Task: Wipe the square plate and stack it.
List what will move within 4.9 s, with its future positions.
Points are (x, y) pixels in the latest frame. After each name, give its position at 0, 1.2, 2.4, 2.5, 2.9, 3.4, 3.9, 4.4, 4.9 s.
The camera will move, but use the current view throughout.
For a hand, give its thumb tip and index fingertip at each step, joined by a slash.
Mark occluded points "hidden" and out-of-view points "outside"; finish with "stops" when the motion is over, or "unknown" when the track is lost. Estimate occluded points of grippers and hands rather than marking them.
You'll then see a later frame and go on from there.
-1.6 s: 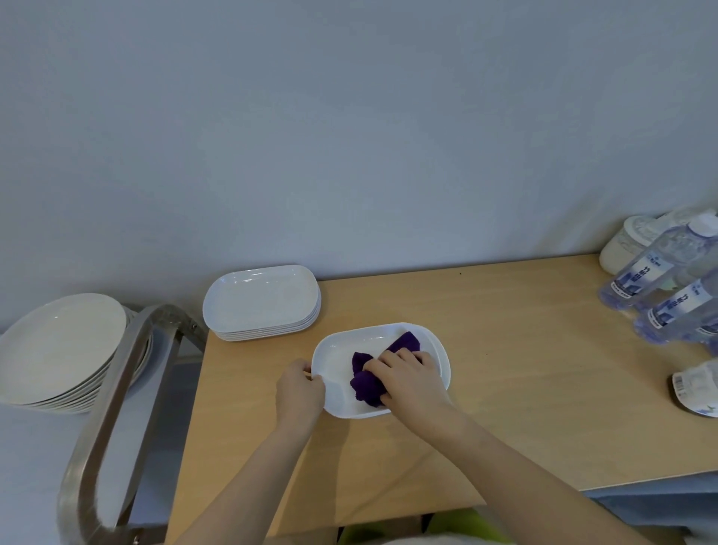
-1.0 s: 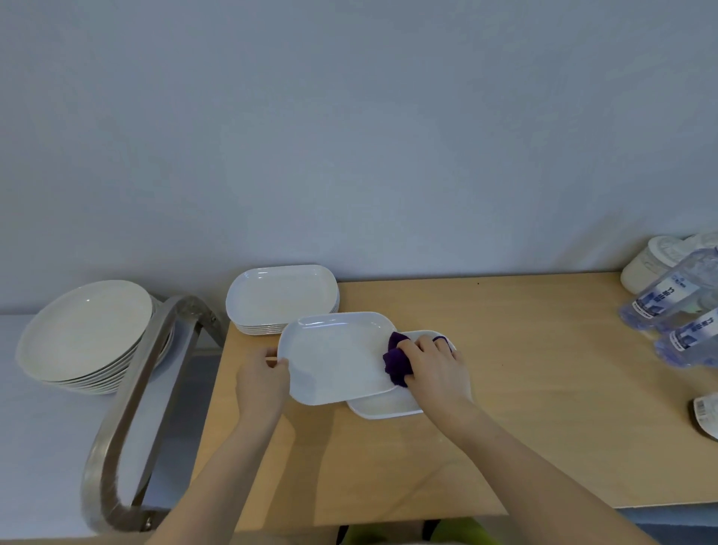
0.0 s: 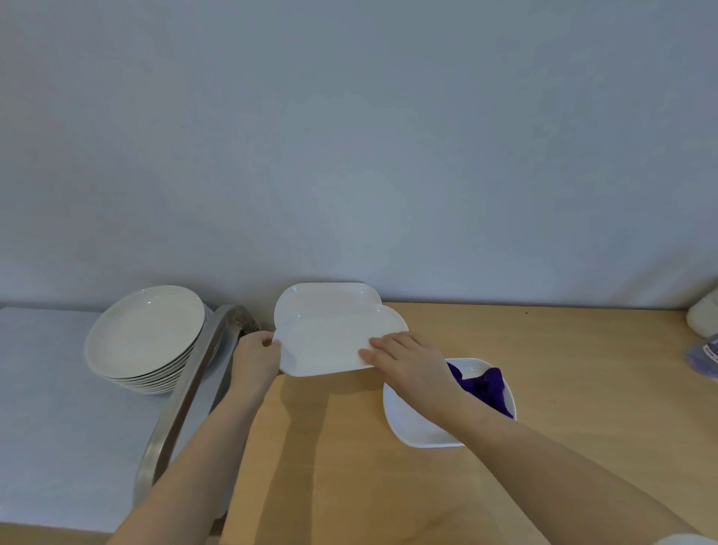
purple cloth: (482, 389) (482, 389) (477, 398) (473, 398) (445, 384) (446, 397) (454, 403) (472, 390) (470, 381)
white square plate: (340, 339) (327, 308) stops
left hand: (272, 346)/(282, 352) (314, 358)/(313, 347) (398, 443)/(397, 394) (399, 422)/(393, 384) (384, 403)/(402, 383) (368, 417)/(387, 380) (393, 401)/(399, 390) (380, 402)/(395, 402) (375, 397)/(393, 395)
right hand: (391, 373)/(368, 354) (355, 342)/(346, 331) (434, 410)/(442, 383) (439, 435)/(449, 389) (443, 379)/(446, 361) (385, 406)/(392, 389) (405, 437)/(413, 433) (454, 447)/(456, 423) (430, 359)/(442, 364)

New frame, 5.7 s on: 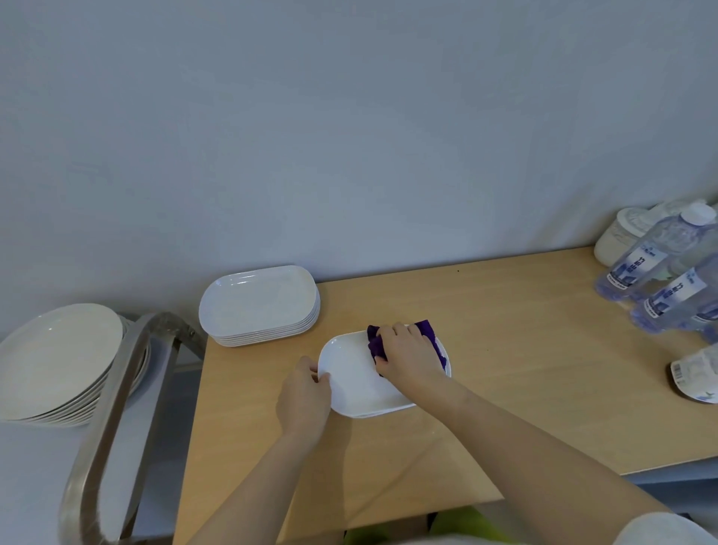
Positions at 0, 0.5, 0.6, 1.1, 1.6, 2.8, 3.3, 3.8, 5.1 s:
purple cloth: (404, 343) (382, 353) (386, 355) (378, 364) (404, 351) (404, 351) (404, 351) (404, 351) (361, 358)
white square plate: (383, 370) (353, 368) (339, 371) (277, 341) (274, 331) (260, 300) stops
left hand: (319, 373)/(320, 372) (285, 352)/(290, 349) (272, 353)/(277, 350) (199, 349)/(204, 342) (196, 340)/(204, 337) (249, 345)/(249, 333) (258, 355)/(251, 336) (272, 361)/(273, 336) (331, 389)/(346, 360)
right hand: (378, 346)/(383, 333) (383, 342)/(381, 327) (387, 342)/(386, 326) (372, 334)/(378, 323) (325, 364)/(297, 333) (299, 342)/(282, 316) (273, 335)/(287, 324) (302, 325)/(295, 307) (345, 370)/(345, 340)

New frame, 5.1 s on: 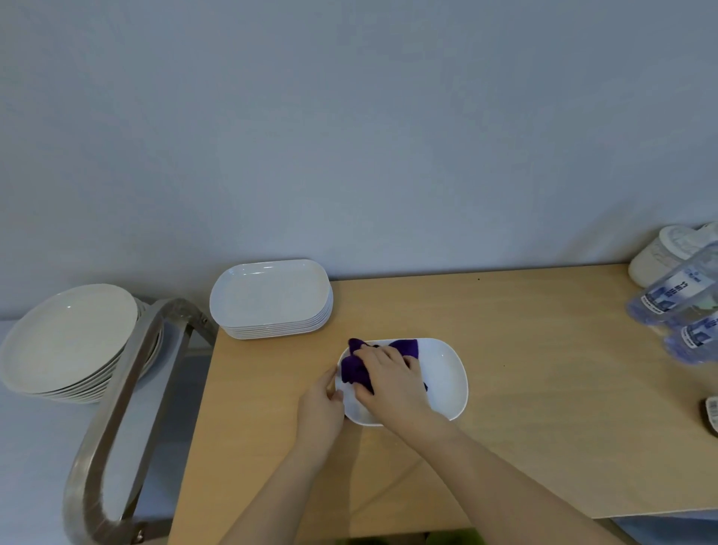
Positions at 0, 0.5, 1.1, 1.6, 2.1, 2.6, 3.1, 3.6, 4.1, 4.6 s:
purple cloth: (370, 361) (381, 371) (416, 381) (413, 355) (379, 363) (382, 366) (392, 367) (396, 375) (394, 389) (418, 368)
white square plate: (403, 382) (403, 382) (403, 386) (401, 384) (400, 382) (398, 382) (379, 380) (328, 364) (302, 334) (287, 317)
left hand: (338, 392)/(354, 365) (329, 386)/(346, 374) (335, 382)/(350, 377) (328, 389)/(332, 394) (333, 385)/(341, 372) (343, 389)/(335, 391) (317, 371)/(318, 375) (270, 350)/(273, 350) (234, 336)/(238, 338) (218, 327)/(222, 335)
right hand: (353, 375)/(355, 343) (349, 411)/(351, 389) (417, 433)/(400, 408) (409, 366)/(400, 341) (352, 401)/(349, 376) (383, 367)/(371, 352) (412, 352)/(394, 330) (428, 363)/(404, 340) (382, 341)/(386, 337) (351, 366)/(323, 345)

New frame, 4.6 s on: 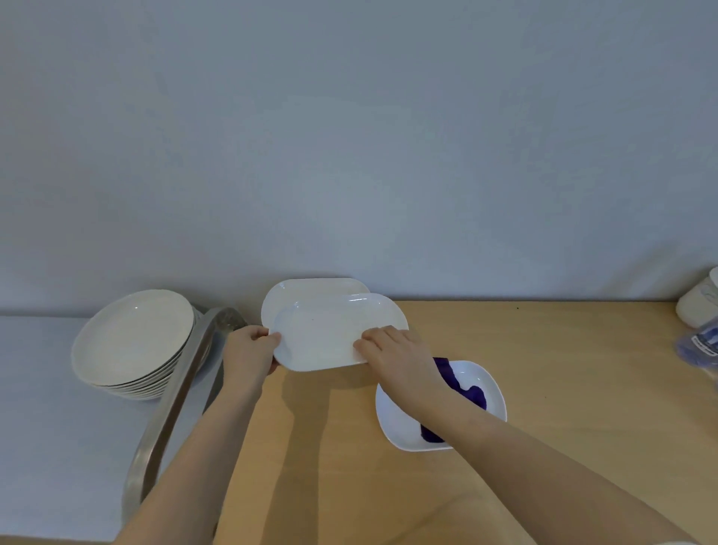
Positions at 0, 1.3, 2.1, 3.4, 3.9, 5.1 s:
purple cloth: (455, 396) (455, 396) (431, 406) (407, 398) (421, 415) (434, 397)
white square plate: (339, 331) (313, 305) stops
left hand: (275, 336)/(279, 344) (301, 363)/(306, 347) (378, 379)/(372, 364) (377, 406)/(391, 381) (377, 415)/(394, 397) (385, 404)/(388, 400)
right hand: (395, 383)/(370, 361) (334, 364)/(331, 338) (431, 365)/(435, 345) (391, 402)/(390, 371) (402, 433)/(398, 415) (412, 419)/(398, 393)

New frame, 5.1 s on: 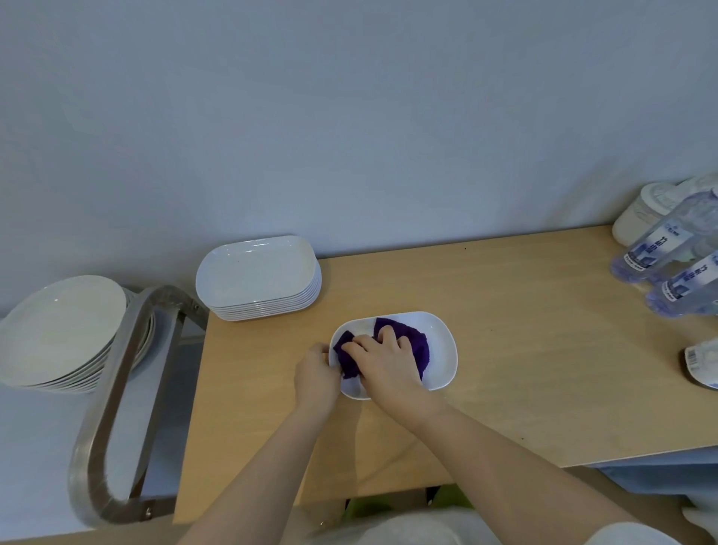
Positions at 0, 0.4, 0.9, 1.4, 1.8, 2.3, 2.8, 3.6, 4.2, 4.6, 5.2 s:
purple cloth: (387, 346) (403, 336) (411, 343) (431, 343) stops
white square plate: (393, 355) (387, 353) (311, 320) (292, 302) (277, 283) (258, 269) (261, 272) hidden hidden hidden hidden
stack of white square plates: (259, 279) (259, 279) (259, 279) (259, 279) (259, 279) (259, 279) (259, 279) (256, 274) (256, 283) (212, 320) outside
left hand: (337, 360)/(338, 356) (326, 363)/(332, 359) (244, 335)/(247, 325) (222, 318)/(224, 308) (203, 301)/(213, 298) (241, 330)/(255, 301) (248, 327)/(253, 302) (215, 280)/(219, 284) (212, 291)/(215, 294) (157, 331)/(167, 332) outside
right hand: (364, 370)/(349, 348) (413, 337)/(391, 317) (422, 336)/(409, 311) (346, 316)/(345, 289) (327, 325)/(301, 305) (300, 319)/(274, 298) (285, 311)/(271, 291) (304, 268)/(303, 271) (301, 277)/(299, 269) (269, 302)/(270, 289) (66, 381)/(81, 353)

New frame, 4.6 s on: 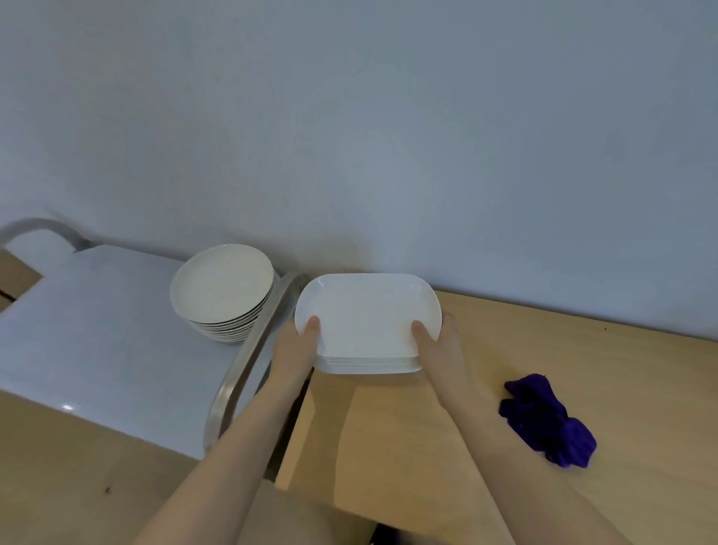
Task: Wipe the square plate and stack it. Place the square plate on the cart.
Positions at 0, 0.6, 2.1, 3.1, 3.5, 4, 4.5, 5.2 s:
stack of white square plates: (368, 321) (191, 344) (127, 301) (175, 290) (185, 294) (183, 292) (179, 283) (179, 283)
left hand: (317, 315)/(318, 317) (145, 342)/(143, 343) (88, 292)/(90, 296) (134, 276)/(135, 275) (137, 277)/(139, 277) (127, 280)/(128, 277) (119, 276)/(141, 262) (325, 422)/(346, 408)
right hand: (416, 321)/(419, 310) (252, 333)/(263, 314) (127, 303)/(161, 295) (166, 288)/(189, 290) (175, 287)/(198, 307) (167, 300)/(174, 305) (141, 308)/(150, 306) (369, 459)/(389, 441)

